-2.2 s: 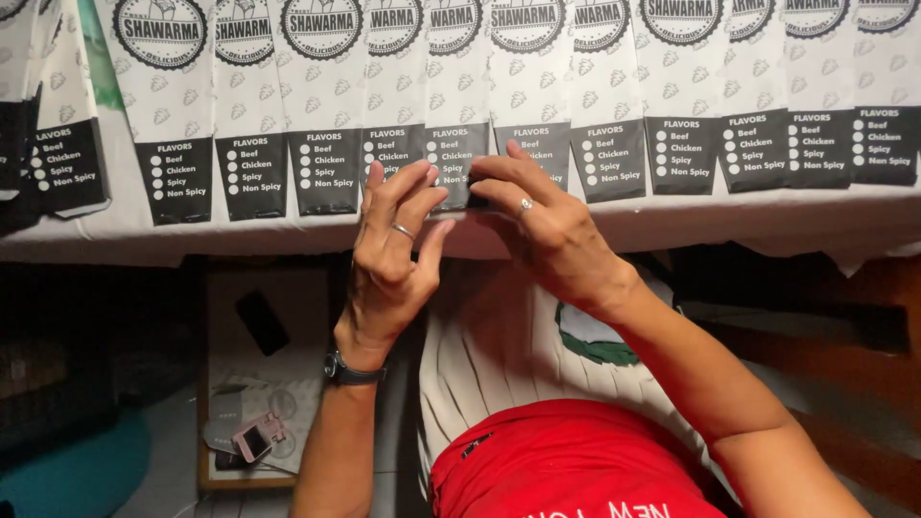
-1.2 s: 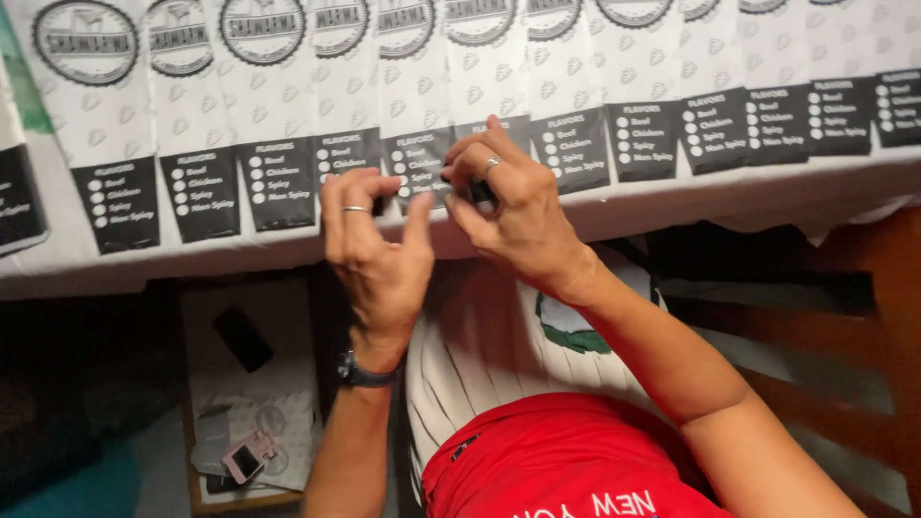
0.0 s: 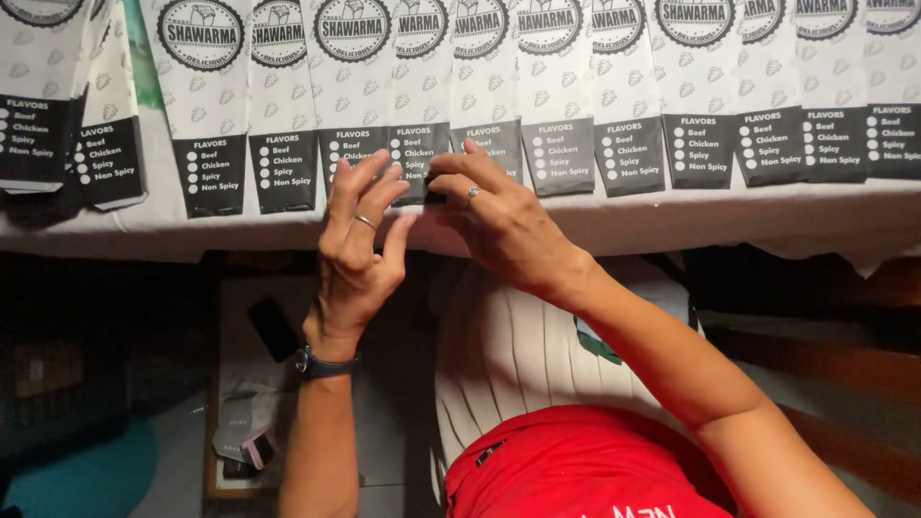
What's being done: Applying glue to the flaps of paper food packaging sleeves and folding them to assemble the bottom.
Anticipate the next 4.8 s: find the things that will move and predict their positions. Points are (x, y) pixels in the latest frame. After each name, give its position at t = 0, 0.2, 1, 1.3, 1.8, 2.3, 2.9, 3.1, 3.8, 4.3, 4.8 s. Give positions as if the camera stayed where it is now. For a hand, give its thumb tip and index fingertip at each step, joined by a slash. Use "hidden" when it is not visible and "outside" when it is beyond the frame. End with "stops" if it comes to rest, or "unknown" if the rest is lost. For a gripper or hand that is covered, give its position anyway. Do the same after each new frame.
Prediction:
left hand: (412, 208)/(402, 184) (414, 210)/(408, 195) (415, 190)/(396, 187) (412, 188)/(393, 184) (395, 193)/(413, 179) (744, 179)/(770, 143) (769, 177)/(790, 115) (749, 176)/(793, 117) (793, 166)/(841, 110) (779, 183)/(861, 137) (374, 227)/(373, 210)
right hand: (443, 209)/(432, 187) (450, 204)/(448, 196) (446, 190)/(457, 185) (442, 193)/(455, 184) (480, 199)/(470, 181) (767, 163)/(779, 148) (767, 175)/(782, 142) (764, 172)/(781, 136) (824, 163)/(851, 133) (862, 166)/(848, 133) (536, 199)/(527, 178)

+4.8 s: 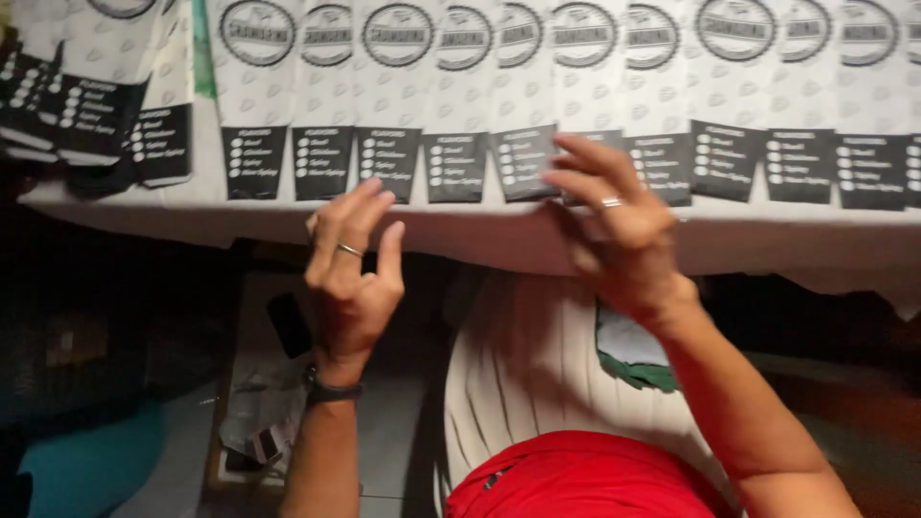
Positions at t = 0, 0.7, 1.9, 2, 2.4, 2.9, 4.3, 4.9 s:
shawarma paper sleeve: (325, 92) (325, 92) (325, 92) (325, 92) (322, 99) (328, 108) stops
shawarma paper sleeve: (256, 91) (256, 91) (256, 91) (256, 91) (256, 91) (256, 91) (256, 91) (258, 122)
left hand: (397, 216)/(397, 199) (372, 206)/(366, 199) (356, 186)/(348, 177) (348, 187)/(350, 178) (308, 202)/(288, 184) (303, 201)/(296, 202) (229, 206)/(240, 192) (225, 200)/(217, 199)
right hand: (556, 201)/(549, 179) (398, 204)/(399, 203) (413, 195)/(413, 179) (420, 192)/(410, 182) (358, 196)/(335, 182) (337, 196)/(339, 204) (354, 179)/(325, 167) (274, 200)/(264, 196)

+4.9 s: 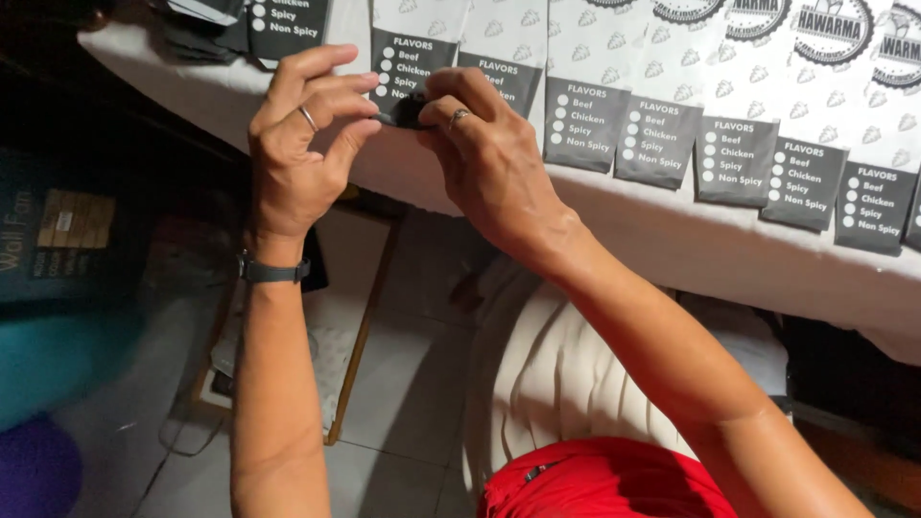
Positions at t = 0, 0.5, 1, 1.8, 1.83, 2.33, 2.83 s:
shawarma paper sleeve: (420, 20) (417, 45) (420, 43) outside outside outside outside
left hand: (378, 112)/(372, 107) (374, 100)/(367, 108) (401, 94)/(360, 74) (354, 81)/(346, 57) (359, 73)/(348, 57) (358, 76)/(345, 51) (487, 7)/outside
right hand: (428, 125)/(427, 118) (431, 96)/(435, 120) (439, 109)/(449, 105) (438, 114)/(431, 100) (437, 114)/(429, 99) (388, 128)/(404, 62) outside

